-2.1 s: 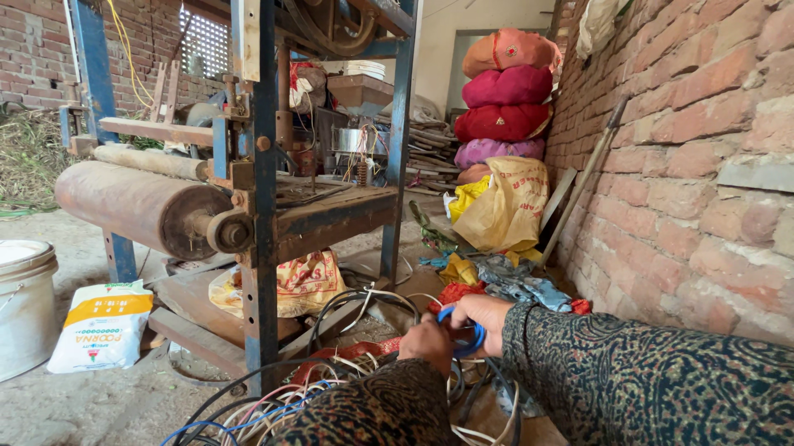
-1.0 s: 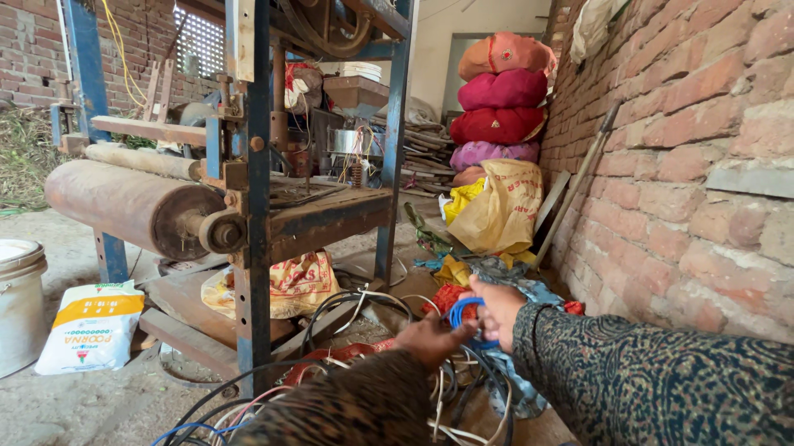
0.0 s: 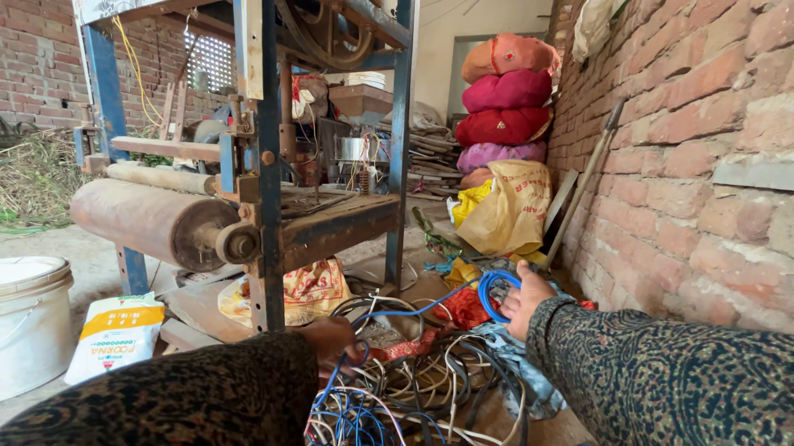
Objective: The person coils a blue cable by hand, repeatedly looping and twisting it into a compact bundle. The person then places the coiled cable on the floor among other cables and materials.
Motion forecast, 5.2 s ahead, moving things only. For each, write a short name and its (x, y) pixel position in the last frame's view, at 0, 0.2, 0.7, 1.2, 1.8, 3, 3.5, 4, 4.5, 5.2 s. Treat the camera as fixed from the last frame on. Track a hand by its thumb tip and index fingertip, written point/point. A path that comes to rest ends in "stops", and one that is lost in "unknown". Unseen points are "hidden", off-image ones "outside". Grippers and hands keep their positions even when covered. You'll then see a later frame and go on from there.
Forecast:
blue cable coil: (500, 296) (503, 294) (517, 305) (505, 312) (471, 322) (464, 298) (465, 298) (453, 325) (431, 361) (444, 334)
left hand: (353, 356)/(356, 350) (359, 356)/(353, 344) (291, 339)/(287, 339) (317, 364)/(314, 362) (399, 293)/(403, 318) (464, 285)/(454, 313) (459, 290)/(443, 297) (438, 317)/(429, 320) (425, 341)/(411, 338) (431, 314)/(422, 322)
right hand: (527, 261)/(524, 293) (527, 262)/(526, 290) (538, 276)/(529, 296) (514, 274)/(505, 287) (464, 280)/(459, 298) (488, 262)/(475, 277) (486, 280)/(471, 289) (449, 281)/(452, 308) (420, 335)/(435, 348) (448, 320)/(463, 323)

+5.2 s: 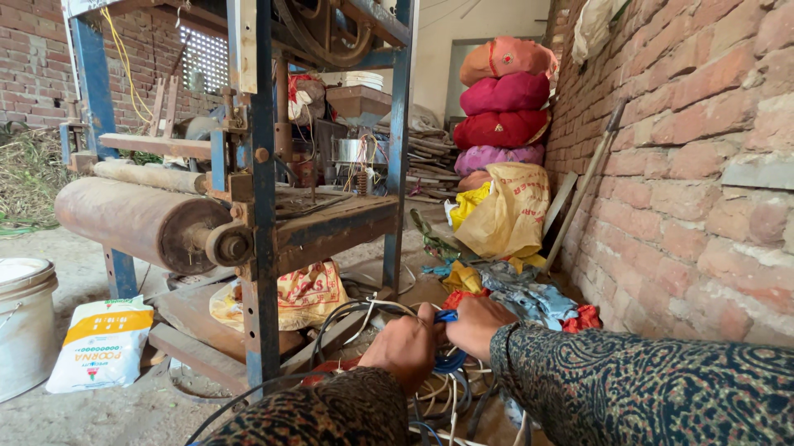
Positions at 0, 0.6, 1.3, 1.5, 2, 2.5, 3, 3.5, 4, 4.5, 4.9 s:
blue cable coil: (447, 339) (449, 312) (440, 299) (435, 309) (443, 334) (451, 339) (442, 318) (450, 305) (436, 319) (443, 331) (439, 327)
left hand: (433, 319)/(424, 327) (440, 297)/(421, 304) (429, 292)/(415, 303) (420, 299)/(411, 311) (433, 320)/(418, 322) (442, 317)/(425, 328) (440, 304)/(414, 307) (443, 306)/(424, 314) (424, 320)/(411, 320) stops
right hand: (451, 325)/(466, 327) (457, 303)/(456, 318) (436, 300)/(453, 317) (439, 313)/(448, 328) (436, 333)/(456, 339) (454, 326)/(467, 341) (450, 305)/(451, 330) (460, 303)/(450, 320) (433, 317)/(435, 331) (439, 329)/(457, 347) (432, 317)/(458, 348)

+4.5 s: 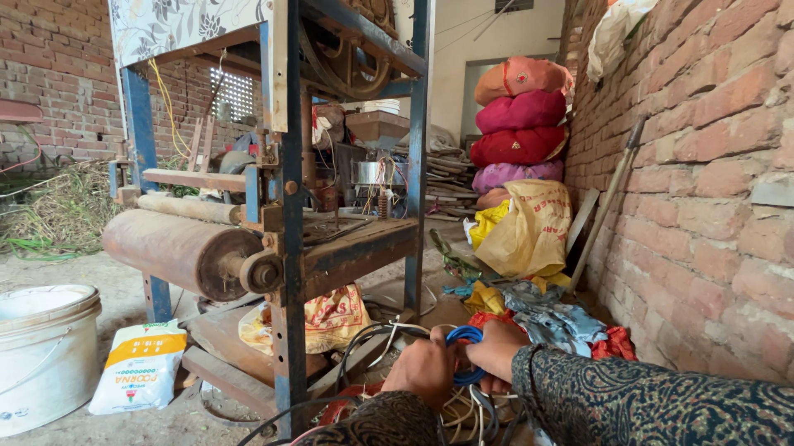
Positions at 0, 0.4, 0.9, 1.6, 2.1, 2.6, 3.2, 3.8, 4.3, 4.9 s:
blue cable coil: (465, 354) (460, 351) (454, 344) (454, 328) (456, 328) (458, 357) (490, 361) (463, 314) (456, 305) (457, 290)
left hand: (450, 344)/(437, 347) (447, 339)/(433, 344) (449, 331)/(428, 334) (453, 333)/(440, 348) (458, 357)/(455, 339) (447, 348)/(433, 362) (479, 351)/(460, 357) (458, 300)/(441, 297) (449, 290)/(432, 283) (456, 287)/(438, 275)
right hand: (460, 353)/(480, 372) (453, 340)/(481, 372) (463, 341)/(467, 367) (465, 318)/(462, 347) (464, 317)/(459, 361) (457, 365)/(476, 388) (494, 363)/(502, 365) (477, 317)/(492, 307) (470, 311)/(503, 317) (467, 285)/(492, 289)

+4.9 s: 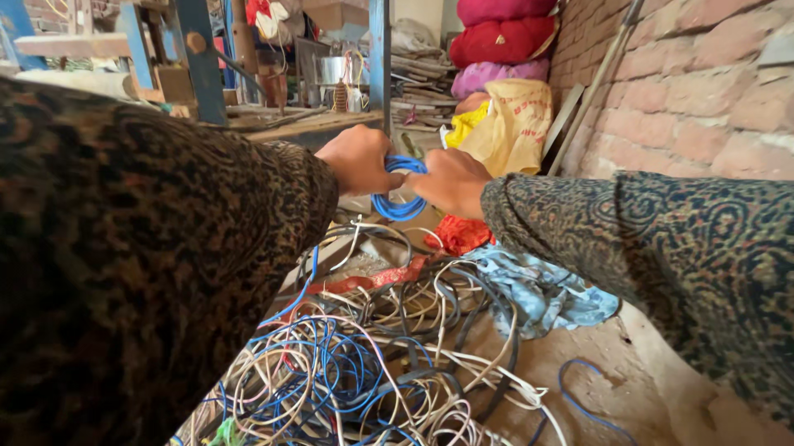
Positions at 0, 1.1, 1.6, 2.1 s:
blue cable coil: (399, 187) (393, 207) (381, 255) (381, 261)
left hand: (398, 183)/(380, 172) (385, 202)/(370, 213) (377, 246)/(363, 241) (377, 254)/(370, 248)
right hand: (410, 180)/(437, 186) (395, 221)/(393, 235) (383, 257)/(404, 252) (388, 263)/(408, 258)

